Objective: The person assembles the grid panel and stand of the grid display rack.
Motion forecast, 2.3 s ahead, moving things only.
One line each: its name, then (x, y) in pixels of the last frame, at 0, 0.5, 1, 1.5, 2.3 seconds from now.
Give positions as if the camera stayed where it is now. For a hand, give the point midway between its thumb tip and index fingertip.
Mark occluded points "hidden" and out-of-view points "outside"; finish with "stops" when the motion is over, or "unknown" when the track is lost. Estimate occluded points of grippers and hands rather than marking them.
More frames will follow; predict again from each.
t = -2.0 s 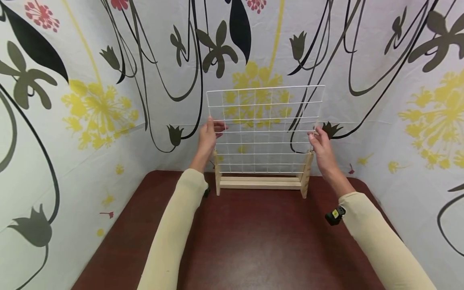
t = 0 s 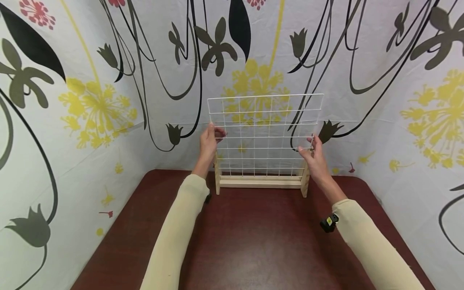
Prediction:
right hand: (312, 140) (311, 143) (310, 145) (308, 147) (306, 152)

